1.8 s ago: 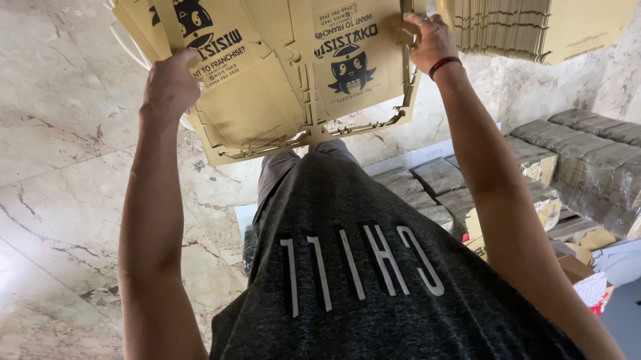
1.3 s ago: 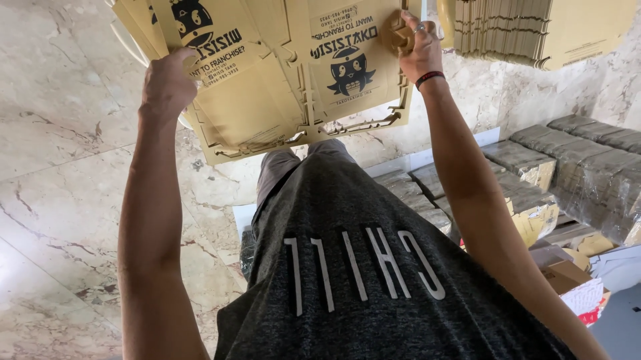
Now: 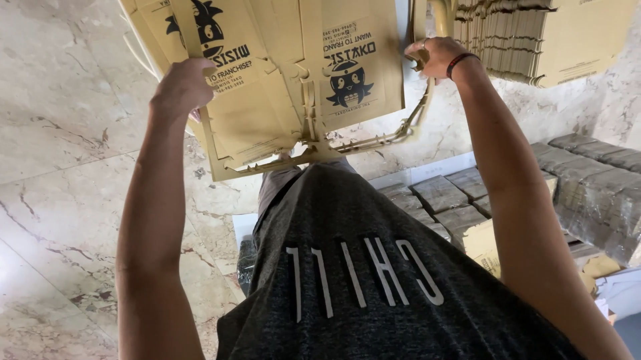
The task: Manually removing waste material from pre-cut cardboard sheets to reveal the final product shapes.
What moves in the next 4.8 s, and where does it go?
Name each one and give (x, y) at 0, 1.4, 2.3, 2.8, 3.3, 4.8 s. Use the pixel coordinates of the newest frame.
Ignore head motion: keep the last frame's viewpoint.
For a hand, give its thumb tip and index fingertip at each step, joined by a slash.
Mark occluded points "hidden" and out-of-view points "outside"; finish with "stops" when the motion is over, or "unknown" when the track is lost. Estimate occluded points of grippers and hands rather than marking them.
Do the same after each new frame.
cardboard waste frame: (302, 65) (280, 48) (294, 30) (272, 12) (273, 51) (278, 55)
left hand: (208, 94)/(212, 66) (172, 87)/(178, 69) (171, 47)/(177, 54) (173, 30)/(175, 22) (166, 77)/(168, 61) (165, 80)/(170, 61)
right hand: (430, 77)/(406, 53) (389, 43)/(380, 15) (380, 30)/(377, 3) unknown

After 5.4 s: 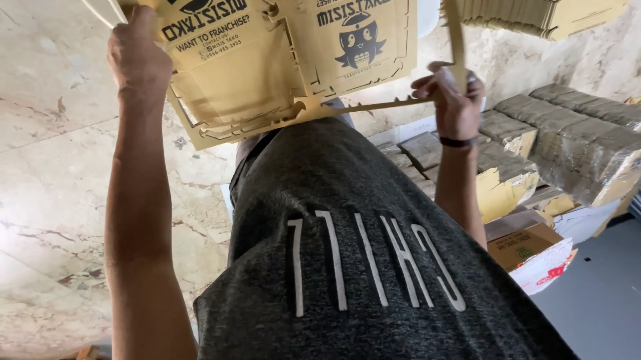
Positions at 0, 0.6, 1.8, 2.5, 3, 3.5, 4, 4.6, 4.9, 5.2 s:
cardboard waste frame: (280, 25) (283, 21) (285, 8) (284, 10) (283, 3) outside outside outside outside hidden
left hand: (147, 46)/(154, 23) (153, 48)/(155, 27) (154, 51)/(154, 29) (156, 54)/(156, 27) (155, 54)/(159, 20) (146, 44)/(154, 26) (88, 26)/outside (18, 4)/outside unknown
right hand: (437, 75)/(433, 72) (430, 63)/(428, 48) (405, 54)/(425, 46) outside outside outside outside outside outside unknown

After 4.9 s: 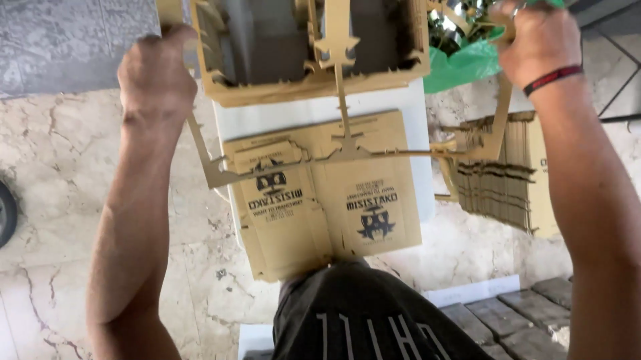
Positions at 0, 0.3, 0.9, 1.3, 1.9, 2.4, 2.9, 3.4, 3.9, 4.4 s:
cardboard waste frame: (337, 42) outside outside outside outside outside outside outside outside outside
left hand: (158, 71)/(192, 36) outside (198, 15)/outside (190, 8)/outside (192, 14)/outside outside outside (204, 0)/outside outside (270, 157)/(265, 141)
right hand: (502, 40)/(496, 21) outside outside outside outside outside outside (415, 0)/outside outside (429, 254)/(414, 262)

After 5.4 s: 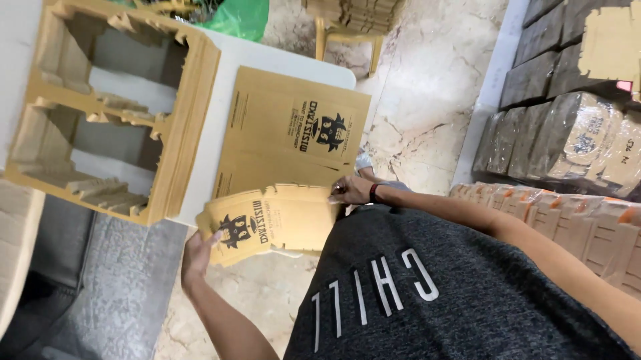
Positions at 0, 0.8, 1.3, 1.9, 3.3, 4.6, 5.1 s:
bunch of printed cut-out box blanks: (270, 220) (290, 136) outside outside outside hidden hidden
printed pre-cut cardboard sheets: (285, 160) (285, 160) (285, 160) (285, 160) (271, 172) (276, 144) (278, 138)
left hand: (221, 232)/(211, 226) (244, 170)/(230, 168) (313, 118)/(292, 108) (348, 202)/(335, 204) (257, 247)/(262, 251) (290, 147)/(255, 135) (338, 149)/(304, 122)
right hand: (331, 199)/(336, 200) (341, 117)/(333, 112) outside outside (342, 116)/(353, 116) (350, 115)/(357, 112) (342, 115)/(354, 117)

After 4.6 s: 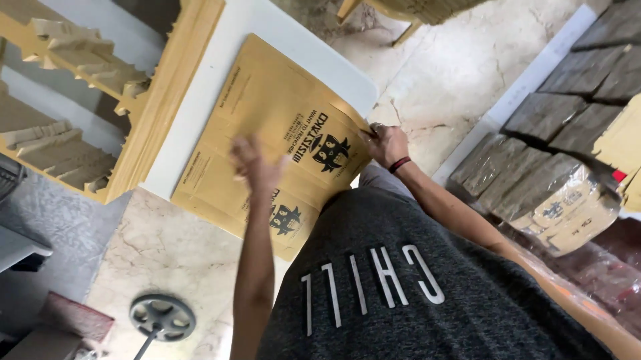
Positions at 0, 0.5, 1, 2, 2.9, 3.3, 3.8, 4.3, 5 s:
printed pre-cut cardboard sheets: (270, 148) (272, 147) (281, 145) (300, 147) (302, 146) (300, 144) (301, 143) (307, 143) (289, 151)
left hand: (285, 155)/(248, 131) (335, 167)/(308, 127) (380, 144)/(374, 113) (392, 133)/(390, 115) (393, 135)/(386, 122) (380, 133)/(381, 122) (376, 134)/(380, 118) (391, 133)/(386, 117) (397, 141)/(377, 101)
right hand: (360, 136)/(368, 133) (351, 142)/(363, 146) (424, 102)/(412, 118) (454, 134)/(443, 150) (377, 127)/(371, 124) (368, 136)/(379, 139) (375, 126)/(383, 122) (412, 104)/(399, 113) (374, 113)/(374, 118)

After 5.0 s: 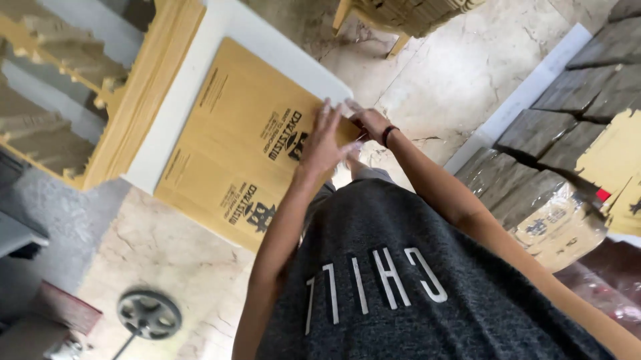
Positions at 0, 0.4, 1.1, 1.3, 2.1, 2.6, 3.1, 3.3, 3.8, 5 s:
printed pre-cut cardboard sheets: (255, 148) (245, 156) (224, 172) (219, 170) (239, 157) (241, 154) (244, 155) (240, 153) (243, 151) (238, 155)
left hand: (362, 143)/(344, 105) (227, 228)/(211, 235) (280, 198)/(257, 186) (343, 157)/(344, 129) (354, 142)/(353, 123) (355, 141)/(354, 124) (355, 141)/(354, 124) (353, 138)/(352, 123) (343, 137)/(349, 125) (331, 152)/(324, 131)
right hand: (346, 117)/(349, 122) (326, 129)/(343, 132) (336, 114)/(346, 119) (353, 123)/(335, 132) (374, 115)/(343, 136) (373, 114)/(345, 136) (369, 116)/(345, 136) (364, 116)/(344, 134) (353, 132)/(365, 126) (329, 126)/(334, 129)

